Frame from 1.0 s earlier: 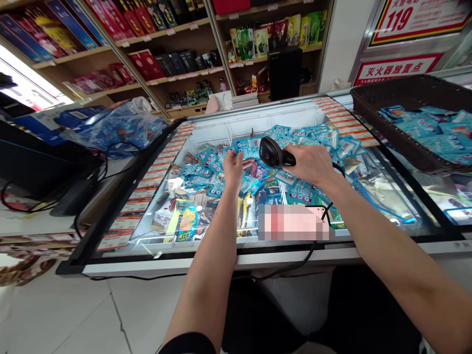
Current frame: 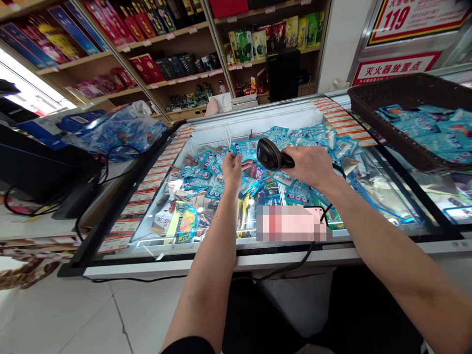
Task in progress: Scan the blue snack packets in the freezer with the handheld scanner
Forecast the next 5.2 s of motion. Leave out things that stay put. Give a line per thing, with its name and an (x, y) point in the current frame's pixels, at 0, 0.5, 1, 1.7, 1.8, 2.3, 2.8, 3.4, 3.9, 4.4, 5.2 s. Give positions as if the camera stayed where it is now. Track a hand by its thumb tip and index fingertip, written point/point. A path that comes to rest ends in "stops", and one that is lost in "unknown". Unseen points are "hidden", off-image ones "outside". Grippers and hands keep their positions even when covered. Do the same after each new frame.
black handheld barcode scanner: (271, 155) (271, 156) (280, 151) (285, 148) (285, 146) (285, 146) (284, 148) (277, 154) (276, 154) (276, 153) (284, 149)
blue snack packet: (245, 149) (244, 149) (229, 149) (210, 162) (210, 162) hidden hidden hidden hidden hidden hidden
blue snack packet: hidden hidden hidden hidden hidden (255, 153) (251, 152) (248, 148) (249, 149) (248, 149) (227, 157)
left hand: (241, 154)/(237, 160) (241, 154)/(238, 159) (221, 152)/(221, 152) (240, 163)/(243, 163) (237, 162)/(242, 161) (261, 155)/(251, 154) (252, 157)/(239, 151) (244, 150)/(241, 151) (245, 151)/(242, 151) (245, 151)/(242, 152) (220, 159)/(213, 158)
right hand: (285, 164)/(286, 154) (284, 164)/(286, 155) (289, 161)/(294, 153) (293, 159)/(298, 152) (293, 158)/(299, 152) (294, 158)/(298, 151) (292, 159)/(297, 153) (289, 162)/(289, 153) (289, 162)/(289, 153) (290, 162)/(289, 152) (293, 160)/(297, 153)

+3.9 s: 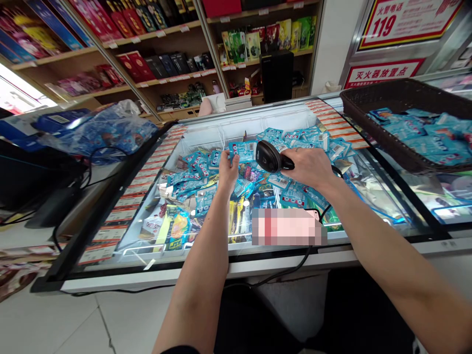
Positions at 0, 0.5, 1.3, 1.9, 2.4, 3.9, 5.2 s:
black handheld barcode scanner: (271, 156) (271, 155) (279, 152) (281, 149) (284, 146) (269, 158) (279, 150)
blue snack packet: (243, 151) (242, 151) (221, 160) hidden hidden hidden hidden
blue snack packet: hidden hidden hidden hidden (255, 167) (238, 149) (219, 156)
left hand: (239, 153)/(236, 154) (239, 153)/(236, 154) (214, 162)/(206, 161) (254, 161)/(249, 152) (267, 169)/(265, 155) (240, 151)/(229, 154) (220, 158)/(209, 148)
right hand: (284, 165)/(284, 156) (285, 165)/(284, 155) (287, 163)/(291, 156) (290, 161)/(295, 154) (290, 159)/(298, 152) (282, 167)/(281, 157) (287, 161)/(291, 154)

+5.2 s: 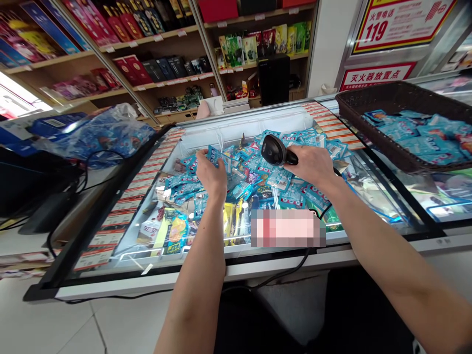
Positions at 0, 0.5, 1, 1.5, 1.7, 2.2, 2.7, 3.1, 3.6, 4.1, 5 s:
black handheld barcode scanner: (277, 151) (278, 152) (279, 151) (277, 154) (278, 153) (272, 157) (270, 159) (273, 154) (280, 148) stops
blue snack packet: hidden hidden hidden (246, 156) (248, 156) (243, 153) (243, 154) (240, 151) (218, 162) hidden hidden
left hand: (218, 161)/(207, 151) (244, 168)/(244, 163) (234, 164)/(236, 163) (253, 165)/(246, 160) (251, 163)/(241, 157) (240, 153)/(234, 153) (242, 154)/(239, 153) (238, 153)/(236, 153) (211, 162)/(202, 153) (219, 161)/(222, 158) (257, 167)/(246, 162)

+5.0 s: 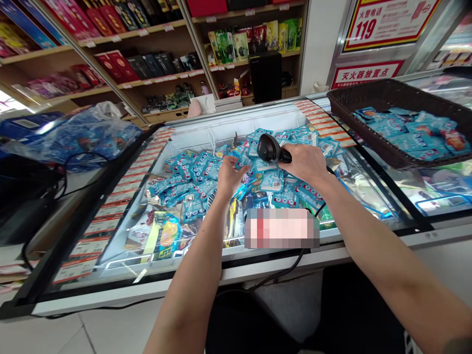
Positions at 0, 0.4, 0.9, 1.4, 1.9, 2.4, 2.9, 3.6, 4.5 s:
black handheld barcode scanner: (271, 149) (270, 150) (265, 158) (263, 159) (276, 144) (279, 142) (287, 144) (280, 151) (273, 160)
blue snack packet: (240, 159) (240, 155) (236, 155) (235, 155) (219, 163) hidden hidden hidden hidden
blue snack packet: hidden hidden hidden hidden hidden hidden (262, 154) (249, 155) (244, 153)
left hand: (249, 167)/(238, 162) (234, 157)/(231, 154) (226, 157)/(228, 154) (225, 156)/(227, 155) (207, 162)/(198, 153) (238, 167)/(239, 166) (257, 151)/(254, 144) (241, 154)/(237, 153) (239, 153)/(234, 154)
right hand: (279, 161)/(284, 153) (280, 162)/(282, 153) (276, 166)/(277, 159) (276, 167)/(277, 158) (284, 156)/(289, 148) (286, 154)/(293, 147) (296, 156)/(299, 149) (290, 162)/(293, 155) (285, 168)/(285, 160)

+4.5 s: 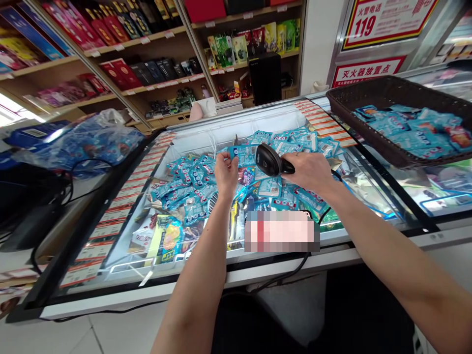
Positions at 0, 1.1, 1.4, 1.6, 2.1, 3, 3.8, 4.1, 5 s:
black handheld barcode scanner: (271, 161) (279, 155) (279, 155) (280, 154) (279, 155) (276, 156) (275, 157) (272, 160) (270, 162)
blue snack packet: hidden (264, 169) (264, 169) (264, 169) (262, 170) (238, 160) (236, 153) (240, 154) (241, 155)
left hand: (237, 156)/(233, 157) (239, 166)/(239, 157) (233, 168)/(235, 165) (235, 166)/(239, 161) (268, 176)/(261, 158) (232, 154)/(227, 154) (230, 155)/(223, 152) (233, 156)/(227, 154) (237, 156)/(231, 154)

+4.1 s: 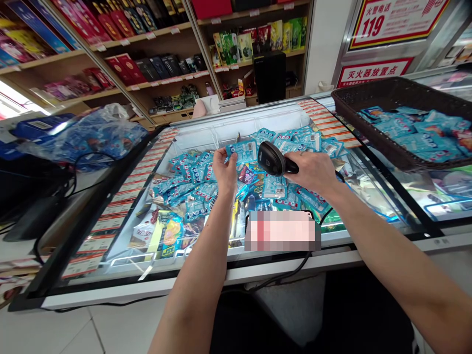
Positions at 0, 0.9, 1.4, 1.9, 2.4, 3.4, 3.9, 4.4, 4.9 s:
black handheld barcode scanner: (275, 159) (273, 160) (280, 155) (280, 157) (283, 154) (280, 156) (278, 158) (276, 159) (286, 149)
blue snack packet: (243, 152) (244, 153) (222, 159) hidden hidden hidden hidden hidden hidden
blue snack packet: hidden hidden hidden (255, 157) (257, 156) (249, 154) (249, 154) (249, 153) (225, 156)
left hand: (236, 154)/(230, 151) (240, 154)/(234, 152) (216, 159)/(207, 150) (249, 169)/(250, 164) (255, 167)/(255, 161) (245, 155)/(236, 157) (242, 155)/(235, 158) (242, 154)/(235, 159) (218, 155)/(214, 156)
right hand: (285, 169)/(286, 160) (285, 169)/(286, 160) (290, 167)/(292, 158) (290, 167)/(293, 158) (292, 165)/(296, 157) (289, 166)/(292, 157) (287, 168)/(289, 158) (288, 169)/(289, 160) (295, 161)/(298, 151)

